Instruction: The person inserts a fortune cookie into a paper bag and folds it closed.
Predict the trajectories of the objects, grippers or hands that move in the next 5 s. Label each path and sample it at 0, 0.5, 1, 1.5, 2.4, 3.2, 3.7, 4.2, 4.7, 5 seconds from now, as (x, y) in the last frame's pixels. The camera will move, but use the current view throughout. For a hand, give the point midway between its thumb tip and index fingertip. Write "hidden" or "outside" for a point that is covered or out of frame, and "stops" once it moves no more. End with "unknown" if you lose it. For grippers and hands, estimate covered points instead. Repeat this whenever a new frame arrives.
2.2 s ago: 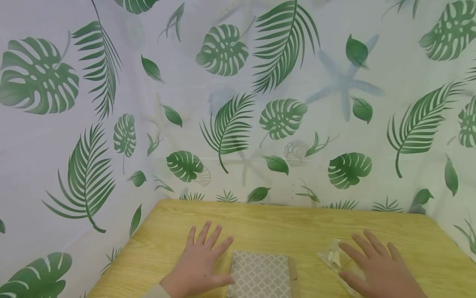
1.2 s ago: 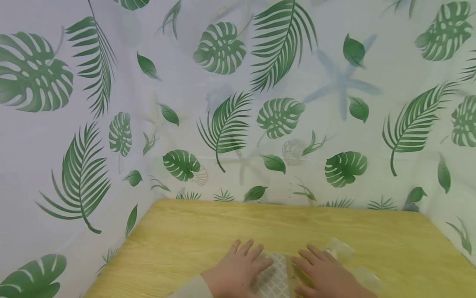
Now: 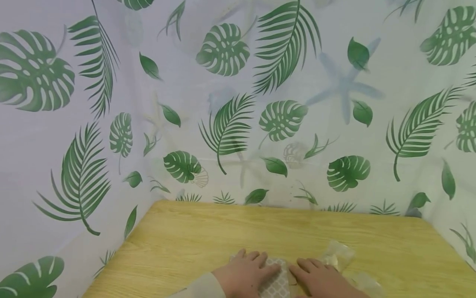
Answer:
patterned brown paper bag: (272, 281) (272, 282) (273, 281) (273, 281) (273, 282) (272, 284) (273, 284) (276, 284) stops
right hand: (293, 273) (294, 275) (294, 275) (294, 274) (292, 271) (292, 272) (293, 267) (292, 263) stops

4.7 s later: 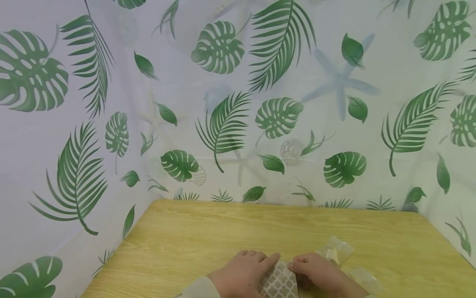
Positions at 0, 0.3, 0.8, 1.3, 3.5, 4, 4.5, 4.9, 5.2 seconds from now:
patterned brown paper bag: (275, 282) (274, 281) (272, 280) (272, 280) (260, 272) stops
fortune cookie in clear wrapper: (364, 281) (364, 281) (364, 281) (364, 281) (364, 281) (359, 277) (354, 274) (355, 275) (345, 271)
left hand: (282, 266) (281, 265) (279, 266) (281, 265) (268, 257) stops
right hand: (294, 259) (292, 258) (293, 262) (295, 263) (352, 260) unknown

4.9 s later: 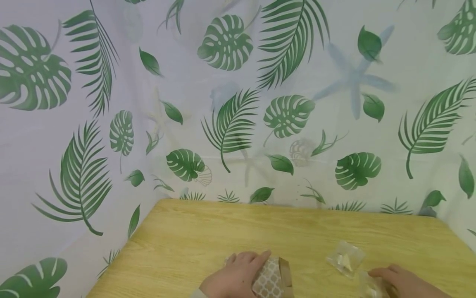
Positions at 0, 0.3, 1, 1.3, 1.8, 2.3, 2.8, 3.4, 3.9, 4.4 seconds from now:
fortune cookie in clear wrapper: (373, 287) (362, 283) (308, 278) (298, 280) (294, 280) (292, 283) (291, 284) (290, 285) (290, 286) hidden
right hand: (367, 275) (358, 273) (309, 266) (301, 270) (295, 269) (297, 269) (303, 272) (298, 272) (298, 278) (293, 283)

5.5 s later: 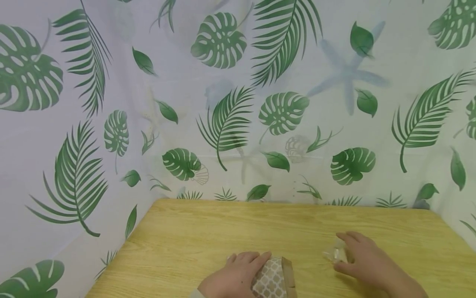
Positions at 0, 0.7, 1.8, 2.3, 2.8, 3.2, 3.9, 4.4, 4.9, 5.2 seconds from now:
fortune cookie in clear wrapper: (338, 253) (339, 253) (339, 259) (332, 261) (309, 271) (300, 279) (295, 281) (293, 280) (289, 280) (289, 281)
right hand: (333, 241) (338, 242) (338, 250) (330, 253) (309, 260) (301, 268) (295, 267) (306, 269) (300, 270) (297, 270)

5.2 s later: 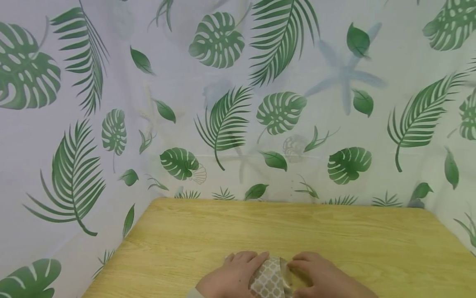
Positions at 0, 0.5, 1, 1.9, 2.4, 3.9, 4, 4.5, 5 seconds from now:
patterned brown paper bag: (267, 279) (268, 278) (269, 253) (277, 250) (279, 251) stops
fortune cookie in clear wrapper: (286, 279) (286, 274) (281, 247) (278, 245) (282, 241) hidden hidden hidden hidden
right hand: (294, 268) (291, 263) (296, 244) (292, 238) (293, 249) (303, 235) (303, 235) (298, 237) (299, 238)

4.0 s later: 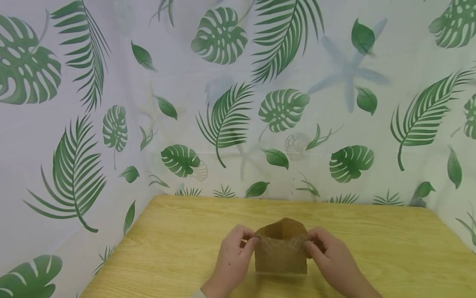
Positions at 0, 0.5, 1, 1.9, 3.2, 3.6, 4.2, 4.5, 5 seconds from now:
patterned brown paper bag: (281, 250) (280, 253) (281, 254) (281, 255) (280, 259) (279, 259) (282, 267) (285, 270) (285, 272)
left hand: (264, 230) (269, 235) (271, 233) (265, 236) (268, 233) (269, 236) (270, 238) (279, 240) (273, 238)
right hand: (305, 234) (300, 236) (301, 237) (302, 235) (302, 244) (299, 241) (301, 239) (303, 244) (300, 240)

